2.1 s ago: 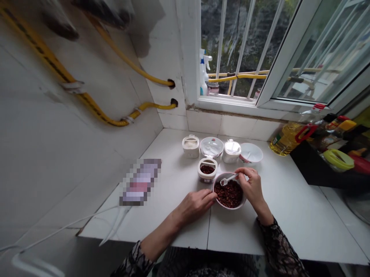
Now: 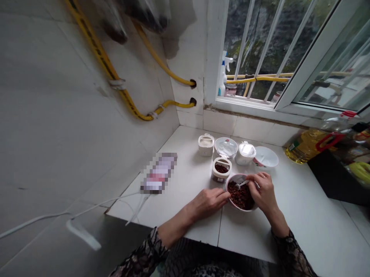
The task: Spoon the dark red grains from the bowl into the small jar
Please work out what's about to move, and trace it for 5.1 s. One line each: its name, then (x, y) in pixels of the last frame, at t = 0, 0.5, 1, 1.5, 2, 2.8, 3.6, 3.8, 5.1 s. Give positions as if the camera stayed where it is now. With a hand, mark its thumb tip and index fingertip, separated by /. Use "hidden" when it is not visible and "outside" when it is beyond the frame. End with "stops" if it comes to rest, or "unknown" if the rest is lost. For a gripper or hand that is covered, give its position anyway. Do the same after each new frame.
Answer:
small white plastic spoon: (242, 184) (244, 183) (244, 183) (244, 183) (241, 184) (243, 171) (240, 182) (242, 181) (242, 170)
right hand: (251, 180)/(246, 181) (258, 178)/(253, 178) (258, 179)/(252, 179) (258, 178)/(252, 178) (252, 179)/(247, 180) (258, 169)/(253, 168) (250, 179)/(243, 180) (254, 177)/(247, 178) (255, 172)/(248, 171)

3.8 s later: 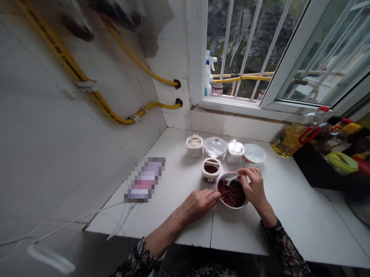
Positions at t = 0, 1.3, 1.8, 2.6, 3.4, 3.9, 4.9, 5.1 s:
small white plastic spoon: (231, 179) (230, 168) (231, 180) (232, 181) (236, 173) (232, 180) (228, 183) (228, 183)

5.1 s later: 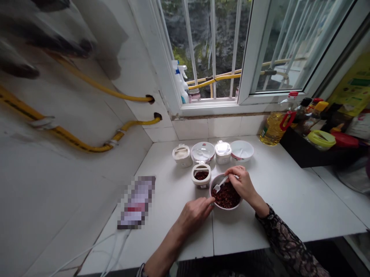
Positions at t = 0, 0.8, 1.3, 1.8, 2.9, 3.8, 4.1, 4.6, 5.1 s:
small white plastic spoon: (221, 185) (211, 171) (225, 179) (223, 181) (226, 174) (223, 184) (224, 183) (224, 177) (216, 170)
right hand: (230, 174)/(225, 178) (223, 172)/(215, 172) (230, 174)/(225, 177) (233, 171)/(228, 174) (236, 169)/(230, 171) (231, 175)/(227, 179) (234, 172)/(230, 175) (234, 168)/(231, 170) (229, 169)/(222, 169)

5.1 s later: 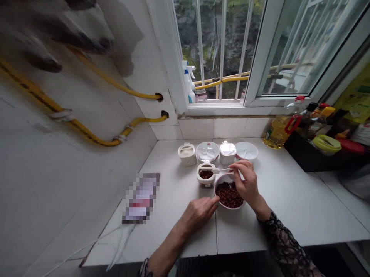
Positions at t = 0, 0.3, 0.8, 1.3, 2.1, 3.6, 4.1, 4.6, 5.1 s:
small white plastic spoon: (222, 170) (227, 183) (226, 183) (225, 172) (226, 184) (229, 180) (227, 182) (228, 180) (214, 173)
right hand: (235, 170)/(228, 169) (235, 174)/(230, 177) (236, 173)/(232, 176) (236, 166)/(232, 167) (233, 176)/(228, 179) (237, 172)/(233, 175) (238, 172)/(233, 175) (239, 171)/(236, 172) (227, 173)/(219, 174)

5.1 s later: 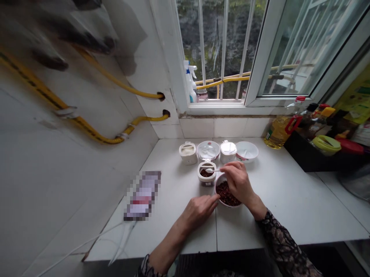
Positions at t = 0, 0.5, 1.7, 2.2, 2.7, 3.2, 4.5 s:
small white plastic spoon: (215, 171) (226, 181) (216, 170) (226, 182) (226, 185) (226, 184) (229, 180)
right hand: (228, 172)/(220, 173) (234, 173)/(229, 176) (230, 170)/(222, 171) (234, 173)/(230, 177) (234, 175)/(230, 178) (236, 174)/(231, 176) (239, 171)/(235, 173)

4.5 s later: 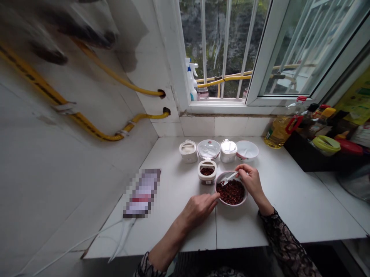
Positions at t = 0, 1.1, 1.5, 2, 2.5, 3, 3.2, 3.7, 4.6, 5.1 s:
small white plastic spoon: (229, 178) (225, 182) (225, 182) (228, 180) (221, 165) (232, 176) (226, 181) (228, 179) (225, 169) (231, 170)
right hand: (239, 170)/(235, 172) (233, 173)/(228, 176) (234, 173)/(229, 176) (238, 171)/(234, 173) (234, 164)/(228, 164) (241, 168)/(236, 171) (233, 174)/(228, 177) (238, 170)/(233, 173) (237, 163)/(233, 164) (241, 166)/(234, 168)

